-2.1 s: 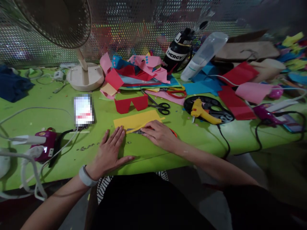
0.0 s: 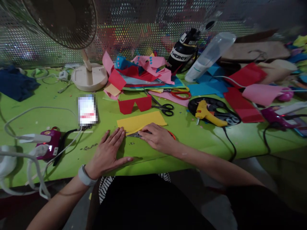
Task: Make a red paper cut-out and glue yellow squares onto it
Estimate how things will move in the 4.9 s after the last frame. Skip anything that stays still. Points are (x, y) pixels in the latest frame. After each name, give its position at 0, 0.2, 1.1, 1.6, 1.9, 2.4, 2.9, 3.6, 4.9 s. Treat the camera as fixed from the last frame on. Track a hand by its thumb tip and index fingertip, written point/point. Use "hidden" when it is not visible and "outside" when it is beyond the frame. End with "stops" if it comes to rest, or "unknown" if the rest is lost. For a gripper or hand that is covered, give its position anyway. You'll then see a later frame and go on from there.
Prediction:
orange utility knife: (153, 137) (151, 136) (149, 140) (155, 115) (161, 117) stops
black scissors: (162, 107) (162, 107) (162, 107) (162, 107) (162, 107) (163, 104) (163, 103) (171, 102) (149, 120)
narrow yellow paper strip: (138, 130) (138, 130) hidden hidden hidden hidden hidden (138, 118) (130, 112)
left hand: (132, 160)/(127, 131) (131, 160)/(127, 131) (130, 157)/(127, 131) (134, 146)/(126, 128) (147, 130)/(146, 125) (149, 125)/(150, 122) (143, 125)/(146, 123) (138, 116)/(138, 117) (132, 118)/(133, 120)
right hand: (142, 137)/(138, 134) (141, 137)/(137, 134) (141, 143)/(137, 138) (151, 116)/(148, 113) (164, 107)/(166, 108) (166, 110)/(163, 107) (165, 106)/(162, 102) (175, 107)/(174, 104) (149, 130)/(153, 132)

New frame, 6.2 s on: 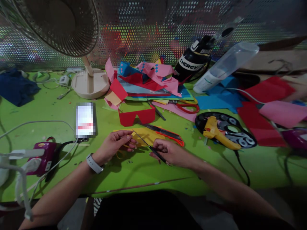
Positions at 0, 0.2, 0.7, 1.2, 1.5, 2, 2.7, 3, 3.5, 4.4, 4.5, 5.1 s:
left hand: (133, 137)/(134, 134) (133, 138)/(134, 136) (132, 136)/(133, 133) (133, 136)/(133, 134) (133, 136)/(133, 135) (133, 139)/(133, 140) (132, 137)/(131, 140) (133, 138)/(133, 139) stops

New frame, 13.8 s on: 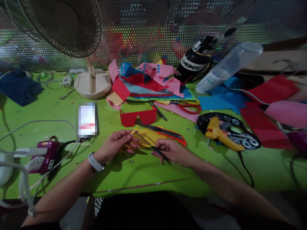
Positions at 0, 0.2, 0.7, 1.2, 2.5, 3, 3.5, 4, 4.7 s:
black scissors: (153, 148) (153, 147) (153, 149) (153, 150) (153, 150) (153, 150) (155, 148) (160, 154) (164, 146)
narrow yellow paper strip: (130, 136) (131, 135) (130, 136) (131, 137) (131, 137) (131, 137) (132, 141) (135, 143) (139, 127)
left hand: (133, 136)/(135, 134) (133, 136)/(135, 135) (135, 137)/(137, 136) (135, 137)/(137, 137) (135, 137)/(137, 135) (135, 137)/(137, 136) (135, 140)/(134, 145) (136, 155)/(143, 150) (131, 150)/(135, 142)
right hand: (150, 156)/(158, 153) (151, 156)/(158, 152) (150, 158)/(159, 154) (151, 157)/(158, 154) (151, 159)/(159, 154) (151, 159)/(159, 155) (154, 157)/(160, 153) (163, 169)/(166, 159) (166, 158)/(165, 152)

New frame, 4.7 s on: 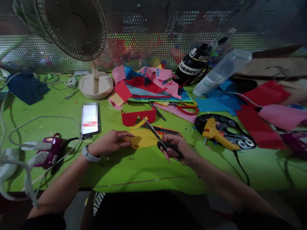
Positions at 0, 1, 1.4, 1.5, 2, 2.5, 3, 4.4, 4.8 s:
black scissors: (162, 142) (152, 146) stops
narrow yellow paper strip: (139, 125) (131, 133) (131, 134) (131, 134) (130, 131) (130, 135) stops
left hand: (131, 146)/(135, 139) (134, 132)/(134, 135) (133, 132)/(134, 137) (133, 132)/(134, 136) (132, 130)/(133, 134) (134, 133)/(134, 136) stops
right hand: (163, 152)/(164, 148) (151, 156)/(157, 152) (150, 157)/(157, 151) (150, 157)/(157, 151) (149, 154)/(156, 151) (149, 158)/(156, 152) (148, 150)/(156, 150) (148, 155)/(156, 152) (148, 155)/(156, 152)

